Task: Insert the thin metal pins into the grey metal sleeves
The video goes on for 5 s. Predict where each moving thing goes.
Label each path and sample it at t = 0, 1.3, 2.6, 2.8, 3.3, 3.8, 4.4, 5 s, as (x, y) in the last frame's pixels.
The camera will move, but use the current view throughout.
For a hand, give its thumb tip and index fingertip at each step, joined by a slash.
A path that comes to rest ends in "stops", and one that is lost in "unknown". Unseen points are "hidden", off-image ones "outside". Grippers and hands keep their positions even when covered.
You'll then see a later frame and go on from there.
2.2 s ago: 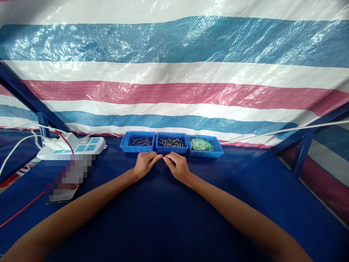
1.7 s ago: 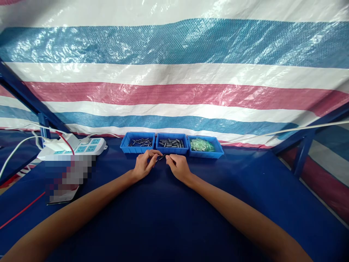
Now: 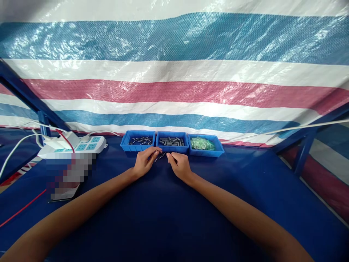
thin metal pin with grey sleeve: (162, 152) (163, 155) (166, 154) (164, 155) (149, 139) hidden hidden hidden
left hand: (158, 153)/(163, 150) (160, 155)/(159, 157) (162, 158)/(163, 153) (162, 158)/(163, 155) (147, 138)/(147, 134) (149, 134)/(150, 129) (164, 157)/(167, 153) (158, 153)/(158, 157)
right hand: (168, 155)/(170, 164) (167, 157)/(165, 161) (169, 154)/(167, 157) (169, 154)/(167, 158) (173, 152)/(169, 152) (173, 159)/(170, 161) (174, 153)/(171, 153) (166, 157)/(164, 157)

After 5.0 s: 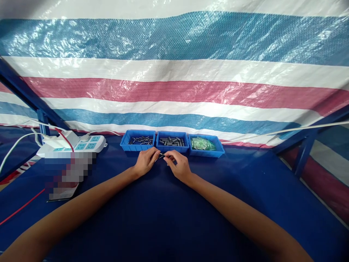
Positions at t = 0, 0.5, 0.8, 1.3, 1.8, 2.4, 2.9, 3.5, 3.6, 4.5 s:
left hand: (159, 153)/(159, 157) (164, 159)/(165, 155) (160, 154)/(158, 160) (156, 152)/(162, 150) (160, 158)/(162, 151) (161, 154)/(158, 159) (162, 155)/(163, 153) (157, 152)/(162, 148) (157, 152)/(162, 147) (161, 155)/(162, 154)
right hand: (167, 157)/(165, 157) (170, 153)/(170, 162) (167, 157)/(165, 159) (169, 154)/(169, 163) (165, 159)/(162, 158) (166, 157)/(164, 157) (168, 156)/(166, 161) (166, 156)/(169, 164) (167, 155)/(169, 163) (169, 154)/(166, 159)

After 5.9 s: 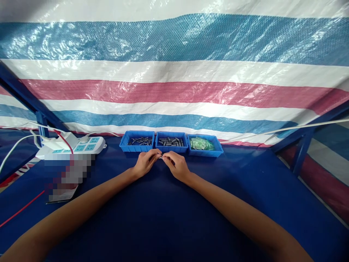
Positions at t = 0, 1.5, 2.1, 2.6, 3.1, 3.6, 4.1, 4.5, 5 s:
thin metal pin with grey sleeve: (162, 156) (162, 156) (153, 147) hidden hidden hidden hidden hidden hidden
left hand: (159, 156)/(161, 153) (159, 157)/(162, 151) (155, 146)/(152, 153) (154, 142)/(154, 141) (161, 154)/(162, 154) (159, 153)/(159, 157) (161, 157)/(163, 156) (160, 157)/(163, 154) (158, 155)/(161, 150)
right hand: (165, 158)/(162, 158) (164, 159)/(161, 159) (168, 155)/(169, 164) (166, 159)/(163, 158) (167, 157)/(166, 159) (166, 156)/(164, 157) (169, 154)/(168, 162) (166, 156)/(166, 161) (166, 156)/(164, 154)

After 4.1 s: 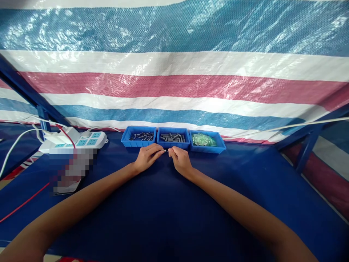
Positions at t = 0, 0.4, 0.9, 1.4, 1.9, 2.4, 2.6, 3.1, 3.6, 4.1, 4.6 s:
left hand: (163, 153)/(164, 151) (162, 152)/(165, 150) (160, 151)/(162, 145) (161, 153)/(163, 147) (162, 152)/(163, 151) (162, 154)/(162, 154) (158, 149)/(157, 152) (145, 127)/(146, 121) (161, 149)/(163, 147) (162, 151)/(163, 150) (161, 153)/(162, 152)
right hand: (171, 149)/(170, 157) (168, 151)/(168, 156) (168, 152)/(165, 150) (167, 155)/(164, 154) (170, 151)/(168, 154) (168, 153)/(168, 160) (167, 154)/(168, 161) (164, 156)/(162, 156) (167, 154)/(167, 155) (169, 150)/(166, 149) (167, 152)/(169, 160)

